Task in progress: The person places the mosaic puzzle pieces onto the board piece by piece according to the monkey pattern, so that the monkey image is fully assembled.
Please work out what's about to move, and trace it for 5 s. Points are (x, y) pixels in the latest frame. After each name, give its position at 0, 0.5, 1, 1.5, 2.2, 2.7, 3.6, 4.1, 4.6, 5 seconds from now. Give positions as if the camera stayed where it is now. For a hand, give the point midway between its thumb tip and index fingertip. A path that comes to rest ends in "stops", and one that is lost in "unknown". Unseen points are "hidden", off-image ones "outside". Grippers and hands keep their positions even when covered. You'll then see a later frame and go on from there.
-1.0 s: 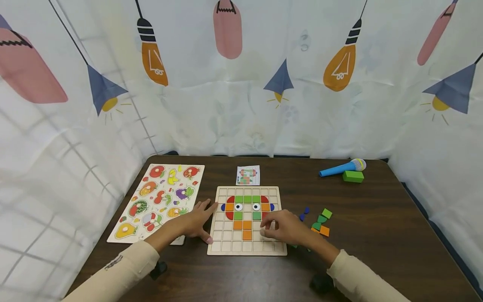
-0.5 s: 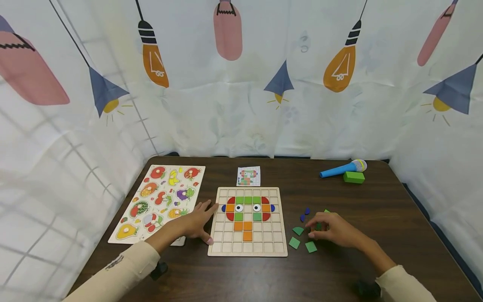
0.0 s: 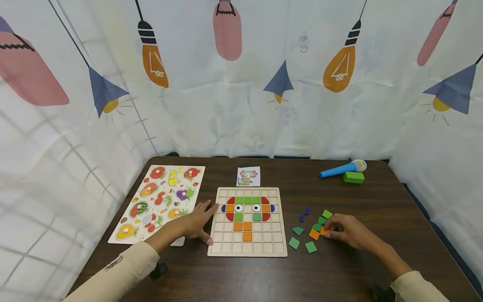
orange square tile: (325, 232) (324, 232) (325, 233) (301, 233) (258, 245) (250, 247) stops
right hand: (318, 236) (316, 233) (315, 234) (291, 240) (250, 250) (241, 253) (244, 251) (247, 249) (289, 246) (305, 250)

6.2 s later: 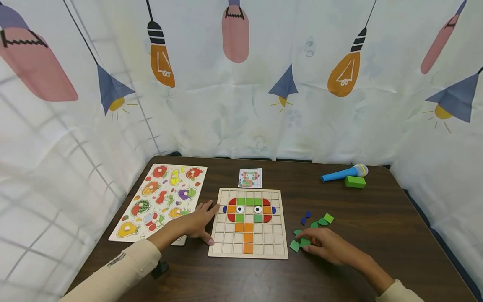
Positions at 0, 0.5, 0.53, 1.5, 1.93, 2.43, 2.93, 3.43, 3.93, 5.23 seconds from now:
green square tile: (305, 242) (280, 237) (277, 237) (238, 237) stops
green square tile: (294, 246) (294, 246) (294, 246) (294, 246) (294, 246) (294, 246) (294, 246) (294, 245) (295, 245) (244, 247)
right hand: (294, 247) (268, 243) (266, 243) (231, 242) (231, 241) (233, 240) (266, 235) (286, 245) (287, 248) (236, 252)

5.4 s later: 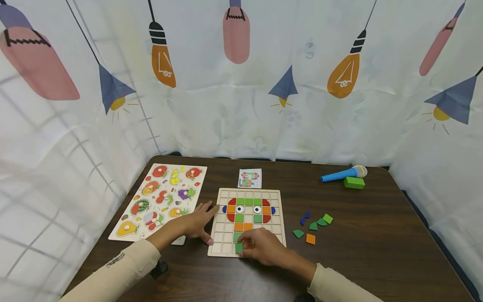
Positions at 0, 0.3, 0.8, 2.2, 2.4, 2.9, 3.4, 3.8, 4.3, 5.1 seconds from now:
green quarter-circle tile: (298, 233) (298, 233) (298, 233) (297, 233) (297, 234) (298, 234) (297, 233) (297, 235) (289, 234) (260, 234)
right hand: (230, 253) (229, 253) (234, 247) (287, 236) (288, 237) (289, 237) (289, 236) (289, 239) (277, 238) (249, 238)

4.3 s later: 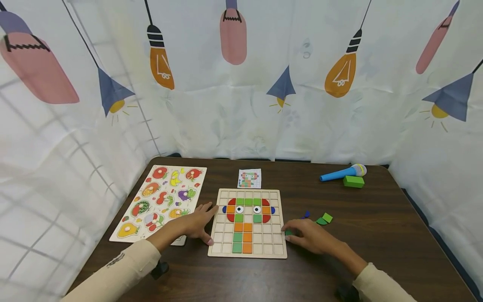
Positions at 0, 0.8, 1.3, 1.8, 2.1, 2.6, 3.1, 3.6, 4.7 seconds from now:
green quarter-circle tile: (288, 233) (260, 234) (260, 236) stops
right hand: (277, 237) (248, 238) (254, 241) (254, 243) (253, 243) (252, 243) (264, 230) (299, 215) (307, 227)

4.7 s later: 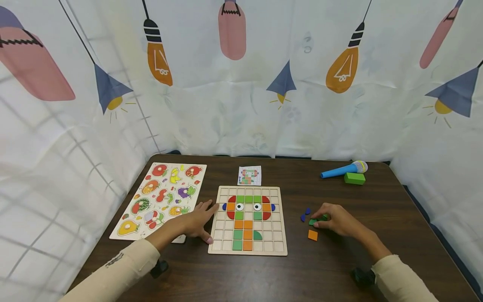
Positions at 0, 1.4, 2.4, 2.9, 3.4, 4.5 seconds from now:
lime green square tile: hidden (326, 214) (324, 210) (279, 216) (238, 231) (228, 235)
right hand: (307, 225) (316, 216) (315, 211) (271, 221) (231, 234) (220, 238)

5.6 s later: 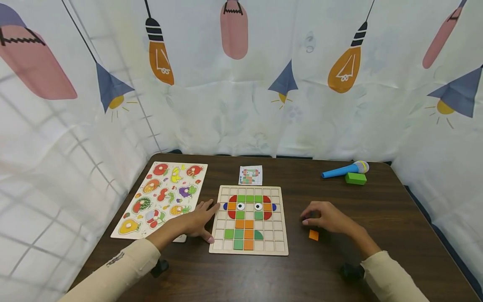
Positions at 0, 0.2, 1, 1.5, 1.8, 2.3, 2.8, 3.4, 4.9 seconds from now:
green quarter-circle tile: (314, 221) (314, 221) (315, 220) (306, 216) (288, 215) (247, 220) (232, 222) stops
right hand: (296, 223) (306, 223) (308, 225) (297, 221) (277, 220) (237, 224) (222, 226) (223, 227) (304, 236)

